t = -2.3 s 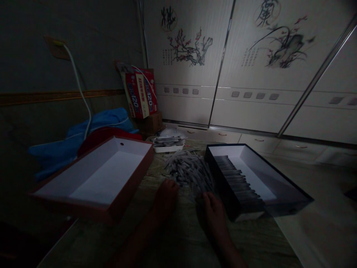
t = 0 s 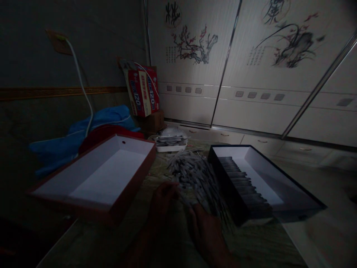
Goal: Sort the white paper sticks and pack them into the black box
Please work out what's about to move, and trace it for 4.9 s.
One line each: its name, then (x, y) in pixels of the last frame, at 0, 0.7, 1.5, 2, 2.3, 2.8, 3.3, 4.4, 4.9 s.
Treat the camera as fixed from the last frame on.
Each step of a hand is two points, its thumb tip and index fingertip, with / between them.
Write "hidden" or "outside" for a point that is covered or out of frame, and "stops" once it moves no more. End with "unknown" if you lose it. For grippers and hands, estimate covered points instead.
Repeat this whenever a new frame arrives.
translucent white stick (pen barrel): (185, 198) (187, 205) (190, 200) (249, 164) (238, 168) (235, 166) hidden hidden hidden
translucent white stick (pen barrel): hidden hidden hidden hidden hidden hidden hidden (180, 192) (184, 203)
left hand: (178, 187)/(178, 186) (179, 187)/(183, 195) (178, 186)/(184, 185) (179, 187)/(182, 188) (180, 187)/(182, 188) (180, 187)/(182, 189) (176, 186)/(177, 190) (183, 195)/(185, 195) (191, 205)/(195, 204)
right hand: (192, 212)/(190, 216) (189, 216)/(190, 222) (193, 207)/(189, 214) (259, 172)/(253, 174) (247, 173)/(244, 173) (244, 168)/(240, 169) (250, 223)/(243, 214) (211, 205)/(211, 209) (205, 208)/(207, 214)

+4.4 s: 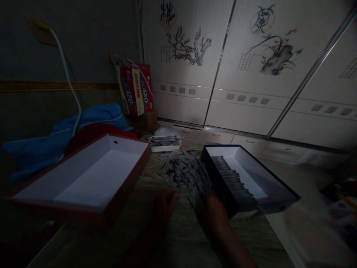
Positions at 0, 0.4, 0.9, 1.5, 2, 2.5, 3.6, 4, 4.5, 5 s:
translucent white stick (pen barrel): (174, 191) (179, 202) (174, 195) (173, 189) (176, 190) (176, 189) (167, 188) (164, 185) (164, 186) (173, 190)
thin dark refill stick: hidden (201, 202) (218, 197) (202, 204) (199, 204) (195, 204) hidden hidden hidden hidden
left hand: (177, 194)/(179, 194) (186, 204)/(189, 202) (177, 207)/(183, 203) (175, 192)/(172, 191) (177, 193)/(174, 192) (177, 194)/(177, 193) (160, 187)/(159, 185) (160, 187)/(159, 185) (162, 187)/(159, 186) (168, 185)/(167, 188)
right hand: (204, 202)/(204, 206) (199, 205)/(200, 211) (211, 203)/(210, 205) (215, 208)/(212, 207) (219, 210)/(214, 209) (212, 219)/(205, 215) (192, 206)/(187, 205) (182, 188)/(176, 186) (182, 189)/(177, 188) (193, 193)/(191, 190)

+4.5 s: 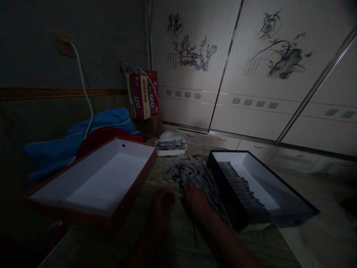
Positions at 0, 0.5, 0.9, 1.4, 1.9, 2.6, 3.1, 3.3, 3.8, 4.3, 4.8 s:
translucent white stick (pen barrel): (171, 191) (180, 196) (183, 196) (189, 199) (189, 199) (190, 201) stops
left hand: (168, 192)/(166, 190) (175, 191)/(174, 193) (176, 191)/(175, 193) (182, 193)/(180, 194) (183, 193)/(181, 195) stops
right hand: (189, 195)/(184, 194) (200, 199)/(199, 196) (201, 207)/(200, 204) (199, 210)/(198, 207) (200, 208)/(199, 205) (201, 209)/(197, 212) (201, 209)/(197, 214) (200, 209)/(197, 214) (201, 209)/(197, 216) (202, 208)/(196, 212) (202, 209)/(198, 218)

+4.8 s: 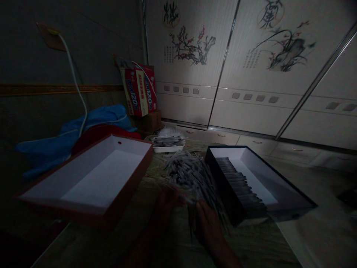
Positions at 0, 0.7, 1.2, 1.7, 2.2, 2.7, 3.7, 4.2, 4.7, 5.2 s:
translucent white stick (pen barrel): (187, 199) (186, 199) (188, 198) (205, 194) (201, 195) (183, 202) (183, 205) (184, 204) (188, 194) (232, 168)
left hand: (180, 192)/(178, 193) (179, 191)/(178, 192) (180, 195)/(181, 193) (190, 193)/(194, 191) (183, 183)/(182, 182) (173, 187)/(172, 184) unknown
right hand: (198, 206)/(194, 214) (197, 204)/(195, 222) (198, 206)/(192, 200) (210, 197)/(207, 194) (205, 201)/(201, 200) (191, 212)/(186, 217) (187, 216)/(187, 221) (188, 213)/(182, 219) (197, 203)/(193, 205) (246, 168)/(242, 169)

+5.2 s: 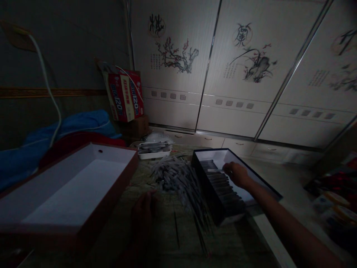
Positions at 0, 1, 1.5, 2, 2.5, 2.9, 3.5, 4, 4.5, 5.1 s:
thin dark refill stick: (177, 230) (177, 230) (177, 230) (177, 230) (177, 230) (178, 217) (182, 203) (176, 202) (172, 202) hidden
translucent white stick (pen barrel): hidden hidden hidden hidden (159, 196) (149, 192) (157, 196) (161, 197) (159, 196) (153, 194)
left hand: (151, 192)/(155, 193) (150, 192)/(152, 191) (157, 196)/(160, 193) (158, 199)/(161, 194) (164, 202)/(166, 198) (155, 194)/(155, 196) (158, 198)/(156, 198) (160, 199)/(158, 200) (156, 199)/(154, 197) (152, 196)/(149, 195)
right hand: (227, 170)/(224, 170) (216, 172)/(211, 168) (190, 199)/(186, 194) (183, 187)/(182, 187) (181, 203)/(181, 203) (177, 220)/(176, 224) (194, 206)/(194, 205) (189, 209)/(188, 207) (183, 209)/(180, 208) (169, 192)/(166, 191)

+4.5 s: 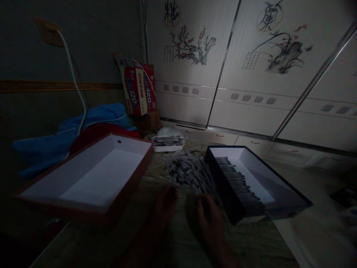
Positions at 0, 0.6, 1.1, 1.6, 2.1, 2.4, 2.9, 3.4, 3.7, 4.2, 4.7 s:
translucent white stick (pen barrel): (174, 188) (169, 185) (170, 185) (180, 194) (183, 192) (184, 194) stops
left hand: (171, 190)/(170, 188) (167, 187)/(165, 186) (167, 187)/(165, 186) (177, 188)/(175, 190) (180, 189)/(178, 189) stops
right hand: (199, 202)/(196, 201) (183, 184)/(180, 184) (187, 187)/(184, 186) (197, 199)/(196, 197) (200, 201)/(199, 198) (197, 203)/(196, 201) (198, 202)/(196, 202) (198, 202)/(195, 203) (199, 202)/(195, 210) stops

